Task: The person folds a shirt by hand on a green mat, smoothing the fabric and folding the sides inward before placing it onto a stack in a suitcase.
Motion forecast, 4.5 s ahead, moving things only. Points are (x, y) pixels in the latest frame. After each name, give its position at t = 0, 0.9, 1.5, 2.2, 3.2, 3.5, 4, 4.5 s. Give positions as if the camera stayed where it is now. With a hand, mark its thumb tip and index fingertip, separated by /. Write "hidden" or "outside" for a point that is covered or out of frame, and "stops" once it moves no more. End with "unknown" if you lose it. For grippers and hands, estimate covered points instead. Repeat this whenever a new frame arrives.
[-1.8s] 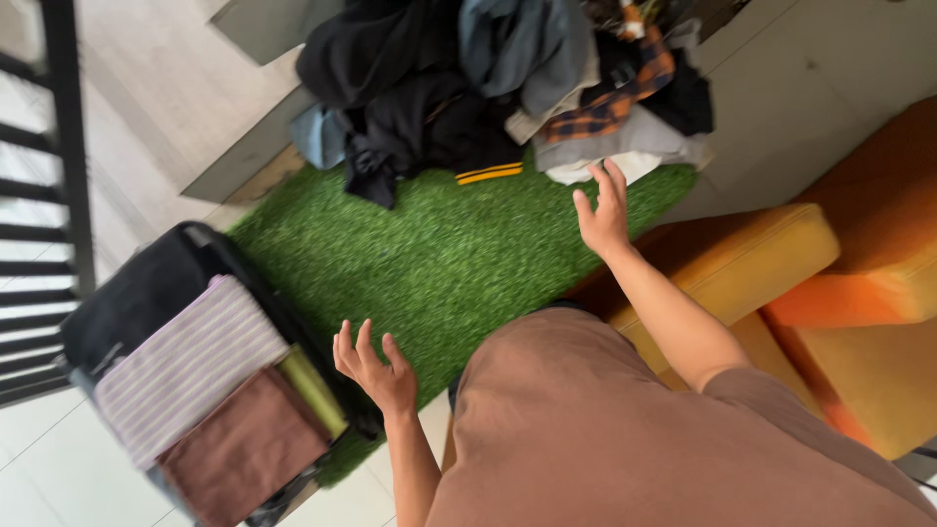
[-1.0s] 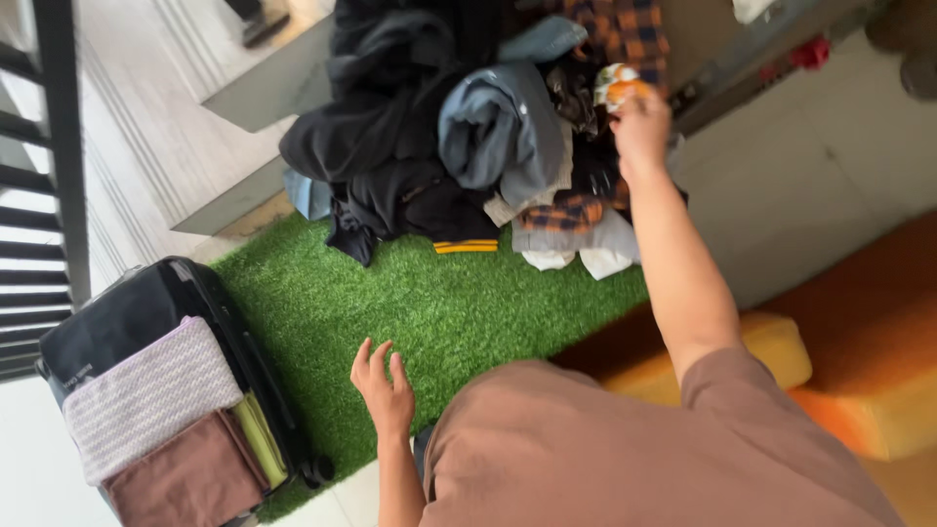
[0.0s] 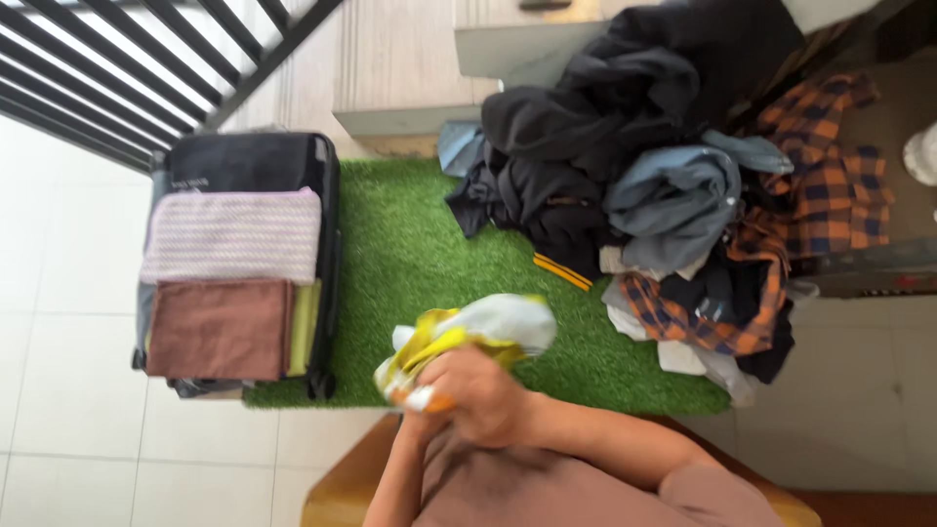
white and yellow patterned T-shirt: (466, 337) (393, 366) (399, 411) (407, 439) (378, 400) (375, 356) (391, 368) (389, 277)
left hand: (466, 380)/(456, 348) (364, 417)/(359, 401) (384, 462)/(388, 436) (387, 515)/(409, 484) (292, 368)/(273, 360) (274, 338)/(239, 325) (286, 370)/(262, 325) (235, 258)/(219, 246)
right hand: (437, 407)/(420, 403) (430, 390)/(439, 386) (469, 456)/(473, 433) (444, 486)/(431, 473) (474, 387)/(479, 381) (502, 344)/(494, 328) (537, 332)/(557, 350) (584, 209)/(572, 202)

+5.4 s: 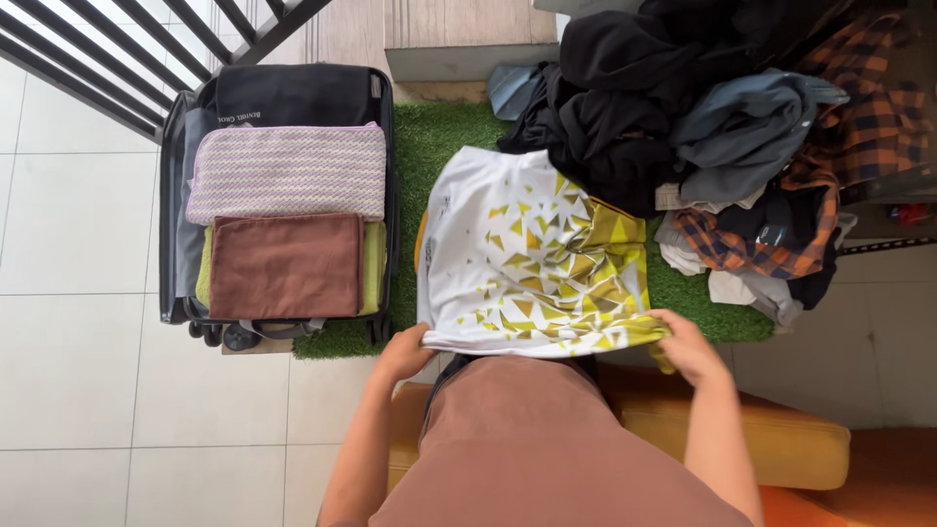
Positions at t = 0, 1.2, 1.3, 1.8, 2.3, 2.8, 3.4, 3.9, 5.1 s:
white and yellow patterned T-shirt: (534, 263) (494, 253) (494, 250) (476, 253) (530, 260) (629, 248) (514, 80) (453, 171) (516, 240)
left hand: (437, 341)/(429, 334) (494, 301)/(500, 298) (500, 306)/(508, 303) (389, 285)/(395, 275) (301, 274)/(314, 252) (451, 314)/(457, 270) (205, 54)/(219, 41) (328, 283)/(317, 256) (475, 317)/(488, 302)
right hand: (662, 341)/(649, 316) (506, 344)/(513, 300) (498, 324)/(504, 292) (597, 270)/(599, 257) (737, 251)/(771, 243) (850, 222)/(860, 205) (757, 198)/(800, 106) (621, 276)/(605, 246) (533, 327)/(510, 313)

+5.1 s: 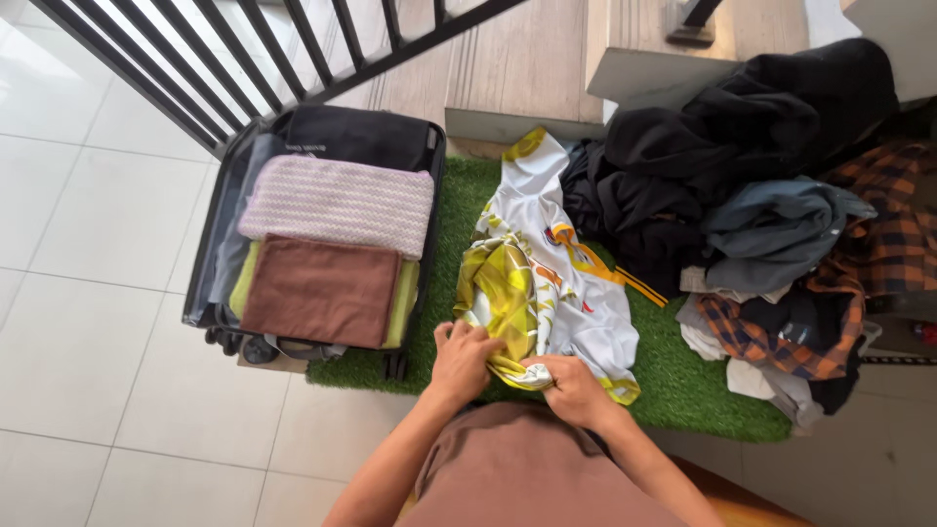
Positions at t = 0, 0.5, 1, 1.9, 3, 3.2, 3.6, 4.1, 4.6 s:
white and yellow patterned T-shirt: (539, 285) (552, 293) (564, 294) (564, 317) (569, 329) (582, 341) (611, 347) (653, 329) (681, 345)
left hand: (487, 355)/(502, 341) (497, 351)/(509, 330) (556, 348)/(565, 337) (545, 334)/(515, 286) (545, 341)/(558, 298) (533, 332)/(540, 304) (509, 299)/(485, 253) (478, 288)/(484, 255) (477, 337)/(485, 332)
right hand: (544, 373)/(523, 356) (636, 365)/(609, 348) (532, 390)/(538, 368) (586, 375)/(560, 346) (621, 413)/(603, 364) (658, 418)/(634, 356) (719, 408)/(681, 354) (831, 392)/(794, 337) (788, 370)/(851, 364)

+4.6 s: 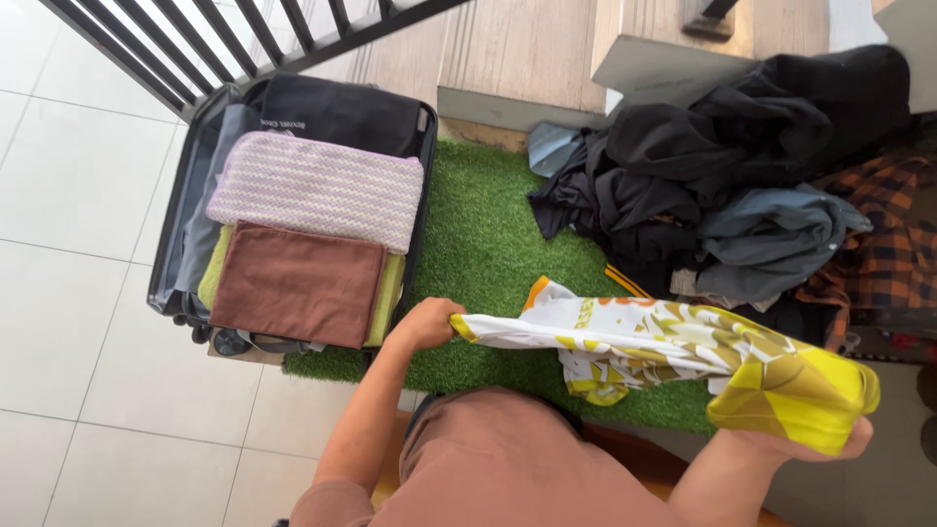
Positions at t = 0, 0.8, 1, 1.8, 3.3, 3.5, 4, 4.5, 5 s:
white and yellow patterned T-shirt: (659, 348) (615, 318) (601, 311) (434, 201) (406, 357) (399, 427) (459, 280) (430, 248) (424, 250)
left hand: (453, 327)/(462, 321) (445, 251)/(462, 238) (439, 240)/(455, 225) (316, 256)/(323, 241) (115, 468)/(102, 438) outside (277, 137)/(249, 123) (306, 262)/(276, 239) (320, 362)/(307, 345)
right hand: (760, 380)/(822, 378) (791, 377)/(769, 339) (756, 360)/(734, 319) (585, 280)/(562, 274) (665, 388)/(646, 375) (736, 429)/(705, 406) (658, 242)/(651, 225) (554, 337)/(588, 318) (558, 368)/(575, 365)

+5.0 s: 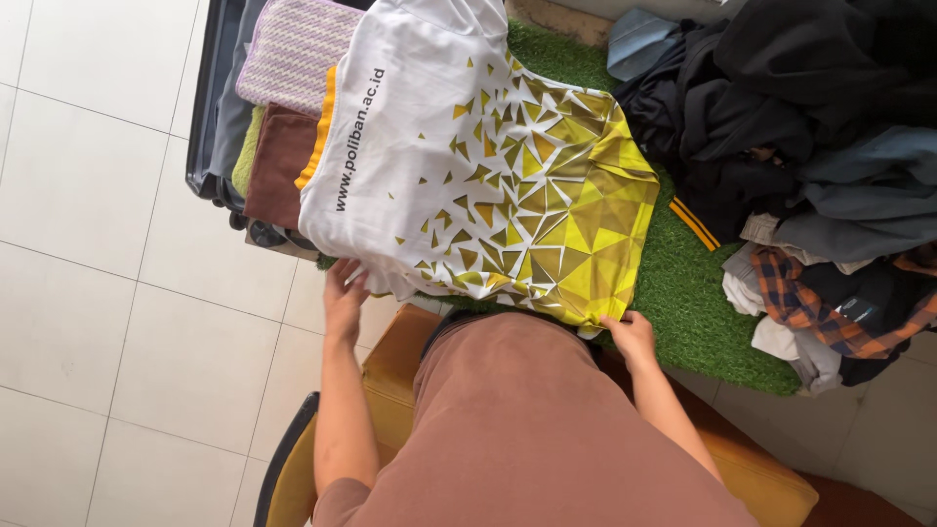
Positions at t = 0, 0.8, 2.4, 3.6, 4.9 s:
white and yellow patterned T-shirt: (476, 168) (486, 183) (480, 191) (631, 101) (477, 188)
left hand: (359, 279)/(347, 259) (341, 265)/(334, 255) (350, 312)/(339, 293) unknown
right hand: (604, 315)/(623, 314) (636, 327)/(633, 318) (636, 343)/(629, 336) (884, 211)/(873, 196) (605, 332)/(610, 327)

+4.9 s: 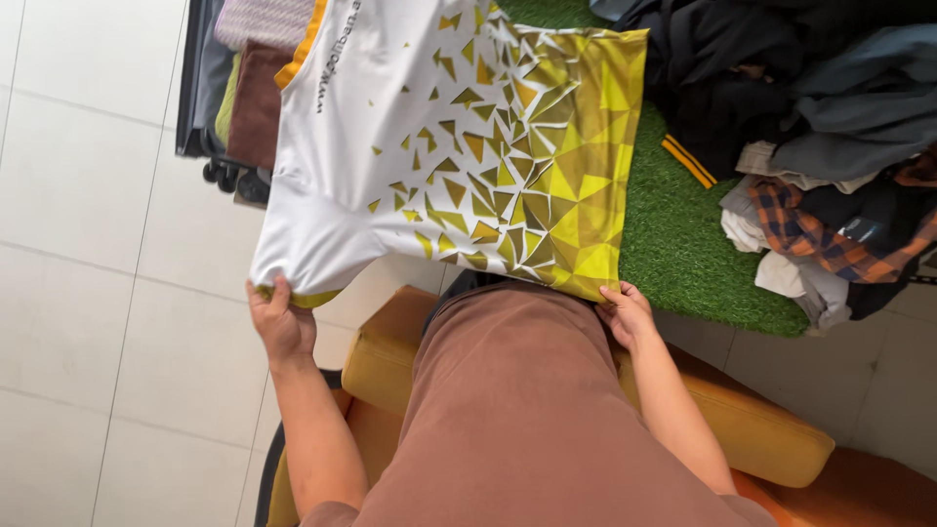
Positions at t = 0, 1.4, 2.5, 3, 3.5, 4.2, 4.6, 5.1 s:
white and yellow patterned T-shirt: (461, 146) (451, 181) (424, 212) (437, 217) (463, 217) (462, 186) (450, 160) (458, 140)
black garment with yellow-striped cuff: (710, 81) (710, 81) (798, 64) (797, 74) (772, 85) stops
left hand: (282, 279)/(268, 265) (542, 305)/(554, 285) (586, 297)/(595, 278) (590, 306)/(602, 296) (600, 310)/(610, 298) (472, 284)/(467, 270) (328, 290)/(301, 280) (325, 242)/(293, 222)
right hand: (603, 287)/(608, 283) (637, 156)/(638, 144) (612, 108)/(617, 91) (606, 128)/(605, 102) (627, 109)/(632, 104) (657, 98)/(652, 74) (630, 249)/(637, 228) (598, 280)/(618, 284)

